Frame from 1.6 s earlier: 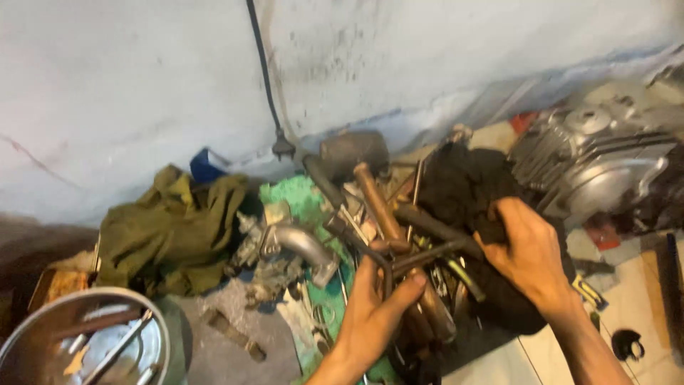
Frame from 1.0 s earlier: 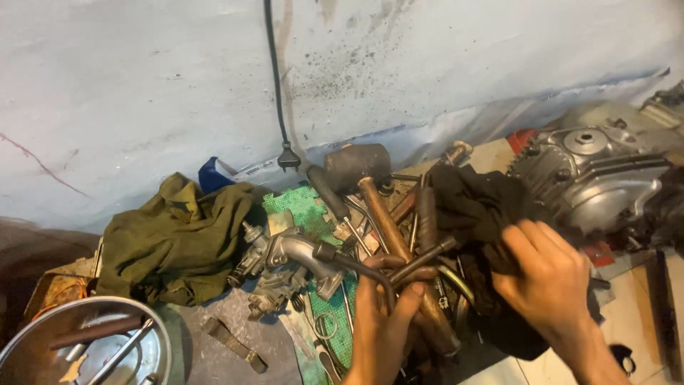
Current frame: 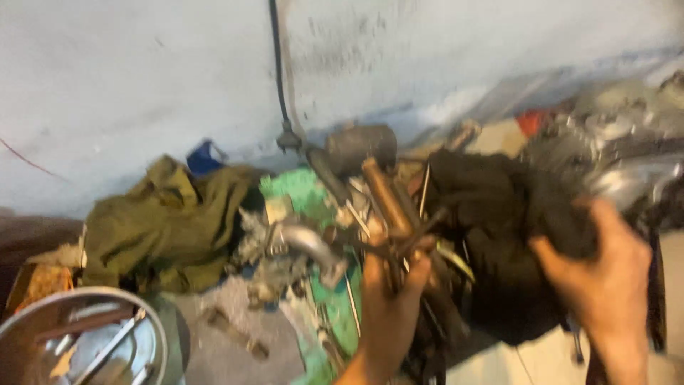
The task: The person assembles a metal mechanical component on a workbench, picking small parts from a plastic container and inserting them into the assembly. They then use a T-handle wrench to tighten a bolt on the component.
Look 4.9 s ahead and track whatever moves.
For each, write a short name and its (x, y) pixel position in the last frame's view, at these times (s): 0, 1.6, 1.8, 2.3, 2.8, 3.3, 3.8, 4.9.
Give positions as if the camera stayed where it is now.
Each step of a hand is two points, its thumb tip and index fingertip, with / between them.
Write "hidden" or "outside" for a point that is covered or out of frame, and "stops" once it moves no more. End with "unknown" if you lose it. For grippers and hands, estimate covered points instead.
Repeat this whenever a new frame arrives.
Y-shaped socket wrench: (393, 252) (369, 242) (322, 243) (248, 306) (334, 252) (353, 283) (409, 262) (364, 222)
black cloth: (508, 235) (579, 86) (579, 86) hidden hidden hidden hidden hidden
left hand: (423, 259)/(415, 238) (406, 250)/(391, 228) (357, 249)/(345, 224) (266, 351)/(254, 282) (126, 299)/(143, 245) (297, 331)/(280, 300) (326, 294)/(310, 275) (279, 255)/(267, 235)
right hand: (535, 231)/(569, 200) (498, 183)/(517, 142) (355, 231)/(355, 180) (295, 301)/(271, 253) (302, 273)/(287, 257) (338, 297)/(332, 280) (380, 279)/(386, 252) (395, 229)/(354, 207)

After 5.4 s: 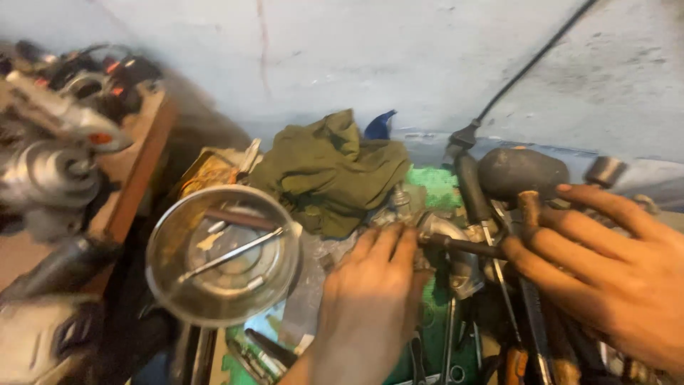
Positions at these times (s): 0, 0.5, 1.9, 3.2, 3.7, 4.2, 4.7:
Y-shaped socket wrench: (524, 255) (532, 257) (554, 269) (549, 284) (544, 272) (547, 249) (538, 273)
metal carburetor with curved intake pipe: (422, 235) (442, 247) (441, 241) stops
left hand: (423, 279)/(415, 232) (448, 284)/(456, 219) (435, 262)/(454, 210) stops
right hand: (555, 294)/(515, 242) (559, 292)/(522, 244) (594, 292)/(618, 254) (580, 293)/(566, 236) (550, 291)/(552, 263) (562, 309)/(547, 268) (565, 299)/(555, 256)

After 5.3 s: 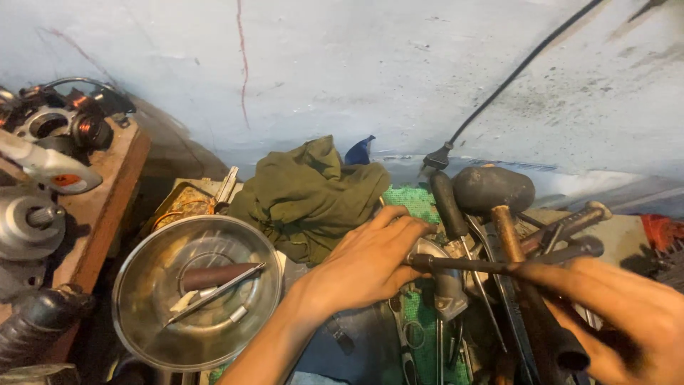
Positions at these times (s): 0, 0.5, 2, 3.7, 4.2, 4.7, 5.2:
Y-shaped socket wrench: (518, 269) (518, 286) (499, 282) (500, 287) (500, 289) (500, 292) (502, 279)
olive green cloth: (308, 197) (308, 197) (308, 197) hidden (630, 216) (632, 231) (632, 231)
metal carburetor with curved intake pipe: (423, 257) (424, 258) (409, 264) (409, 264) (420, 270) (417, 272) (411, 267)
left hand: (416, 278)/(428, 229) (414, 279)/(427, 229) (452, 289)/(444, 265) (448, 287)/(440, 270) (452, 290)/(438, 274) (449, 291)/(438, 276) (449, 289)/(434, 268)
right hand: (539, 300)/(530, 255) (536, 285)/(532, 253) (503, 283)/(511, 275) unknown

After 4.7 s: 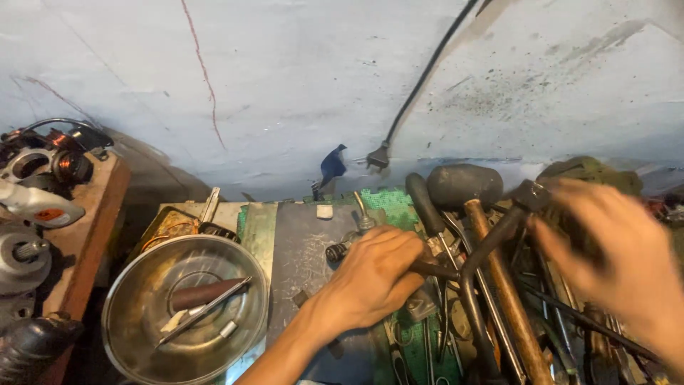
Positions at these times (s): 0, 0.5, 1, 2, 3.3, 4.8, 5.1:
Y-shaped socket wrench: (466, 276) (458, 263) (458, 277) (447, 277) (470, 267) (480, 281) (490, 282)
left hand: (421, 280)/(407, 266) (420, 278)/(404, 260) (415, 277)/(404, 250) (409, 277)/(413, 250) (390, 272)/(390, 247) (393, 273)/(395, 240) (399, 275)/(409, 252)
right hand: (543, 234)/(565, 191) (476, 293)/(468, 260) (459, 279)/(479, 233) (432, 293)/(441, 255) (508, 296)/(469, 248) (494, 291)/(488, 282) (517, 286)/(516, 283)

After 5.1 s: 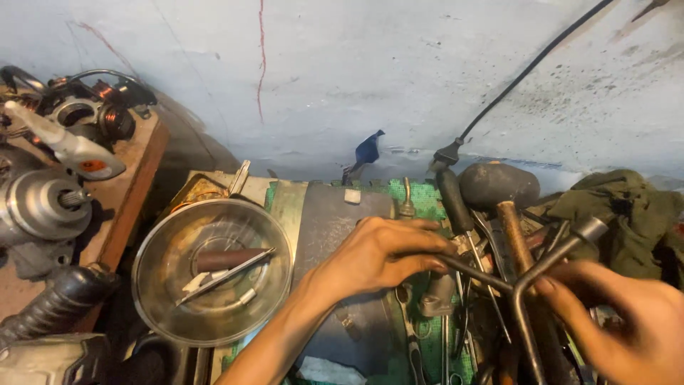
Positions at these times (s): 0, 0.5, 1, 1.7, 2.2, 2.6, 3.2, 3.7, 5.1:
Y-shaped socket wrench: (517, 290) (515, 297) (526, 286) (520, 290) (528, 289) (512, 293) (522, 281) (513, 275) (517, 290)
metal carburetor with curved intake pipe: (425, 262) (429, 254) (428, 250) stops
left hand: (438, 270)/(450, 248) (441, 279)/(439, 230) (430, 266)/(439, 225) (427, 267)/(438, 226) (427, 263)/(437, 223) (426, 264)/(436, 226) (426, 262)/(436, 223) (424, 266)/(434, 229) (429, 265)/(439, 224)
right hand: (548, 298)/(544, 294) (544, 324)/(524, 284) (554, 298)/(550, 258) (521, 309)/(499, 268) (555, 303)/(564, 296) (542, 349)/(524, 277) (538, 330)/(538, 278) (540, 290)/(538, 260) (520, 298)/(527, 280)

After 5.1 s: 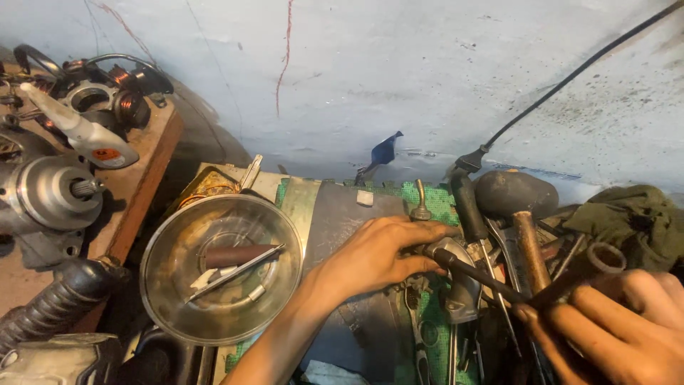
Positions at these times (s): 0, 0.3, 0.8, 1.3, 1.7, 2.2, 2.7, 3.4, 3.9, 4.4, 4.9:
Y-shaped socket wrench: (531, 304) (530, 296) (531, 303) (540, 282) (536, 295) (523, 285) (530, 294) (535, 296) (535, 291) (532, 298) (523, 303)
right hand: (534, 312)/(543, 294) (539, 317)/(548, 295) (552, 319)/(547, 262) (550, 313)/(555, 295) (549, 323)/(552, 297) (578, 327)/(533, 274) (531, 307)/(538, 288) (554, 304)/(558, 261) (582, 336)/(553, 277) (526, 296)/(533, 283) (535, 348)/(533, 263)

